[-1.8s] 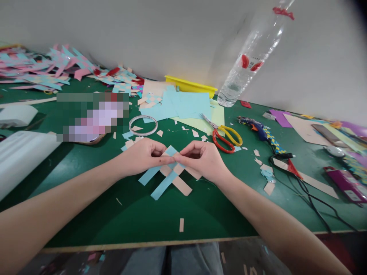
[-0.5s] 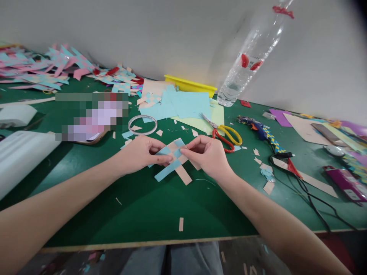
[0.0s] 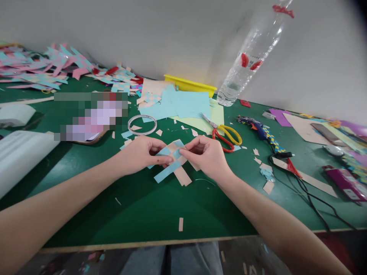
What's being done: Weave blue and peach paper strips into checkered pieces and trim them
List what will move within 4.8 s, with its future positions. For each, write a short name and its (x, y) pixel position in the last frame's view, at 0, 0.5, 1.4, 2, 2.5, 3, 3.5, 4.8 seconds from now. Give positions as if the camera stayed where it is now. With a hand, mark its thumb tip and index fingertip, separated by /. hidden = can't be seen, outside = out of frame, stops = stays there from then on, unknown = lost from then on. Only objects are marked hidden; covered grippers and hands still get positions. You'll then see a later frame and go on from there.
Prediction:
blue and peach woven paper piece: (173, 157) (176, 152) (178, 147) (176, 149) (178, 148) (171, 161) stops
left hand: (175, 160)/(172, 160) (175, 154)/(176, 153) (173, 151)/(168, 152) (170, 153)/(167, 155) (175, 154)/(168, 157) (174, 156)/(168, 163) (173, 163)/(173, 161) (173, 162)/(166, 167)
right hand: (182, 152)/(187, 152) (184, 148)/(190, 148) (185, 145)/(193, 144) (183, 147)/(191, 146) (186, 146)/(193, 145) (175, 159)/(182, 155) (177, 157)/(184, 153) (178, 155)/(179, 152)

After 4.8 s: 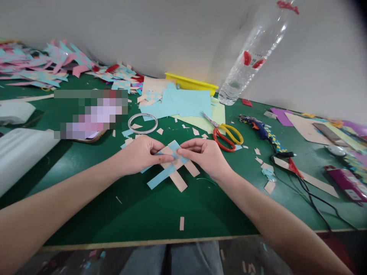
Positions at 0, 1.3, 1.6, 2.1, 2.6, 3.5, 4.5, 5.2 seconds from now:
blue and peach woven paper piece: (173, 160) (172, 164) (172, 164) (172, 164) (170, 161) (170, 150) stops
left hand: (174, 161)/(167, 166) (173, 152)/(174, 150) (173, 152)/(175, 152) (173, 150)/(173, 151) (172, 147)/(171, 147) (168, 146)/(169, 145) (169, 143)/(170, 142) (165, 146)/(166, 137)
right hand: (179, 154)/(180, 151) (180, 152)/(177, 154) (179, 152)/(177, 155) (177, 156)/(175, 157) (174, 162)/(179, 168) (186, 144)/(183, 152) (229, 132)/(231, 126) (223, 137)/(227, 132)

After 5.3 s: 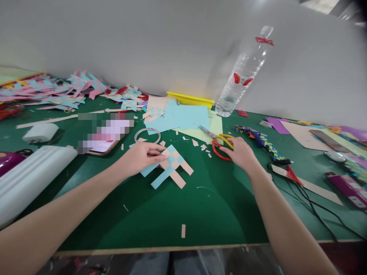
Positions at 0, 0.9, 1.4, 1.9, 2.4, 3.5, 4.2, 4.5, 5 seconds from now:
blue and peach woven paper piece: (171, 161) (173, 170) (173, 170) (173, 170) (173, 170) (168, 163) (159, 147) (155, 139) (160, 142)
red and yellow handled scissors: (218, 140) (229, 134) (228, 134) (225, 136) (226, 135) (225, 135) (210, 146) (208, 148) (202, 152)
light blue paper sheet: (188, 117) (188, 117) (188, 117) (189, 116) (197, 119) stops
left hand: (168, 158)/(169, 150) (169, 154)/(172, 144) (177, 133)/(170, 122) (183, 128)/(177, 122) (190, 129)/(188, 121) (173, 169)/(175, 148) (159, 141)/(160, 141) (153, 135)/(152, 133) (158, 139)/(156, 136)
right hand: (222, 146)/(226, 141) (218, 141)/(226, 139) (222, 142)/(229, 141) (222, 144)/(227, 141) (222, 144)/(227, 142) (216, 141)/(227, 138) (202, 156)/(210, 141) (197, 158)/(206, 143) (194, 166)/(198, 149)

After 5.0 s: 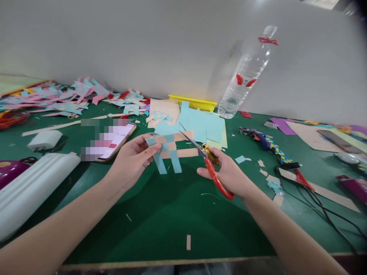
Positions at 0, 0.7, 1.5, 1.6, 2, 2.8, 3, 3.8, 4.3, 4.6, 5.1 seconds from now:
blue and peach woven paper piece: (163, 147) (162, 147) (163, 148) (162, 148) (159, 144) (154, 139) (154, 139) (152, 139) (151, 138) (151, 138) (158, 144)
red and yellow handled scissors: (206, 157) (207, 159) (208, 159) (208, 159) (212, 151) (206, 160) (206, 160) (208, 159) (211, 160) (207, 169) (205, 180)
left hand: (161, 145)/(159, 142) (161, 145)/(157, 144) (160, 145)/(158, 144) (160, 144)/(158, 144) (157, 140)/(155, 140) (151, 136)/(149, 133) (151, 137)/(150, 133) (150, 136)/(147, 133) (148, 135)/(144, 135) (149, 136)/(145, 133) (155, 141)/(151, 142)
right hand: (198, 172)/(202, 153) (196, 174)/(199, 160) (200, 173)/(203, 166) (201, 172)/(206, 168) (204, 164)/(208, 158) (198, 175)/(202, 165) (198, 175)/(203, 168) (202, 174)/(212, 171) (204, 175)/(210, 161) (205, 187)/(209, 172) (205, 202)/(208, 187)

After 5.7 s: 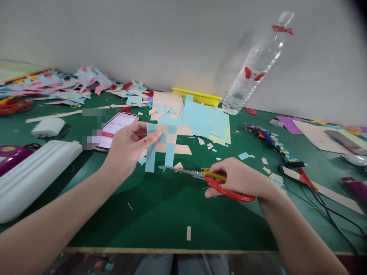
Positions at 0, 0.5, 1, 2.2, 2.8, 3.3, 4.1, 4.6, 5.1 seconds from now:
blue and peach woven paper piece: (162, 137) (155, 130) (161, 136) (154, 130) (154, 131) (160, 136) (158, 134) (151, 128) (154, 131)
red and yellow handled scissors: (206, 176) (204, 173) (202, 174) (206, 171) (211, 167) (210, 172) (209, 173) (209, 168) (210, 169)
left hand: (161, 133)/(156, 134) (153, 127)/(151, 123) (159, 132)/(155, 130) (152, 127)/(150, 123) (152, 127)/(150, 125) (158, 131)/(155, 132) (157, 130)/(153, 130) (150, 126)/(147, 122) (154, 129)/(151, 122)
right hand: (206, 195)/(218, 188) (205, 199)/(205, 175) (202, 197)/(201, 174) (209, 198)/(208, 171) (213, 188)/(214, 179) (211, 193)/(211, 183) (213, 195)/(212, 183) (213, 194)/(210, 177) (213, 192)/(210, 181)

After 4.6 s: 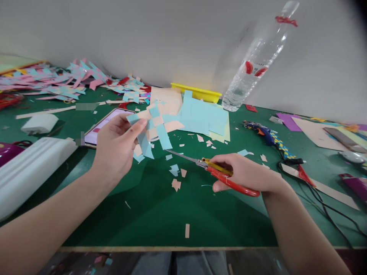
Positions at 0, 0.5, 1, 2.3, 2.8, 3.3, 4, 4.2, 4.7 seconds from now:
blue and peach woven paper piece: (148, 125) (151, 128) (153, 129) (148, 123) (153, 127) (154, 128) (154, 128) (158, 132) (162, 138)
red and yellow handled scissors: (208, 165) (209, 167) (208, 169) (218, 147) (214, 153) (214, 155) (216, 148) (213, 151) (214, 150)
left hand: (147, 122)/(143, 118) (150, 125)/(147, 118) (152, 127)/(150, 122) (147, 122)/(144, 117) (151, 124)/(149, 123) (153, 126)/(150, 125) (153, 126)/(151, 124) (157, 128)/(153, 128) (161, 133)/(157, 132)
right hand: (211, 191)/(209, 174) (212, 190)/(209, 179) (212, 192)/(206, 181) (211, 160)/(214, 157) (209, 169)/(213, 167) (211, 170)/(212, 168) (209, 162)/(212, 157) (208, 167)/(209, 160) (208, 166)/(209, 162)

